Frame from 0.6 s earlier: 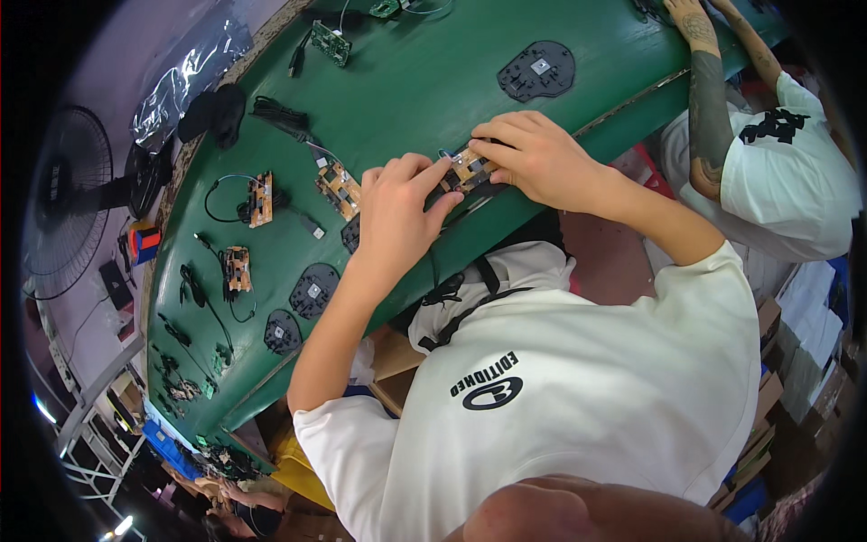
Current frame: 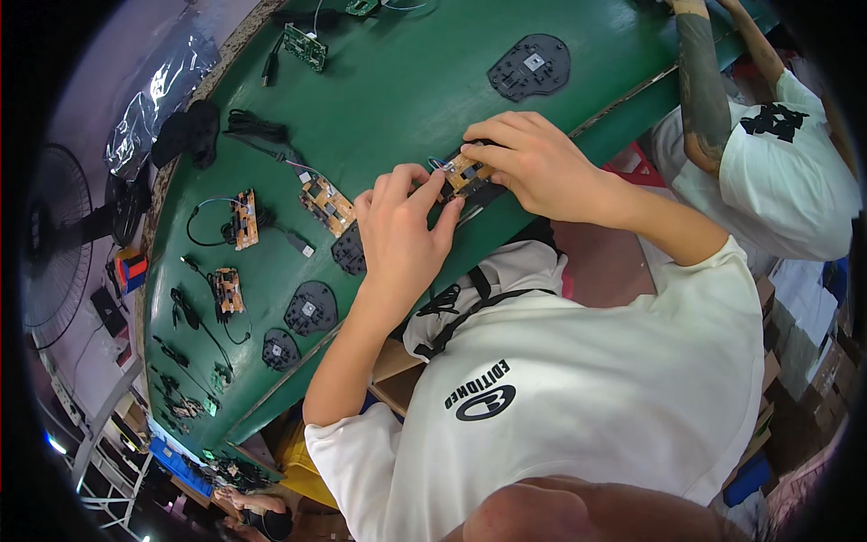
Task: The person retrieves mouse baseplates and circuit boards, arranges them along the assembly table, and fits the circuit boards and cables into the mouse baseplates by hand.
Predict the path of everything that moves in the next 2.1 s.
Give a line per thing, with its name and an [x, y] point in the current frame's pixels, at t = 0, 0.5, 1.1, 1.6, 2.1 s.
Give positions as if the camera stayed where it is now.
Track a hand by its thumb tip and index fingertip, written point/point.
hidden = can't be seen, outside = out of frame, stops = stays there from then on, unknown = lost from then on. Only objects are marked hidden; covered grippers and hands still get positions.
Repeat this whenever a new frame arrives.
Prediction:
right hand: [500, 175]/[469, 154] [483, 159]/[475, 152] [492, 168]/[472, 151] stops

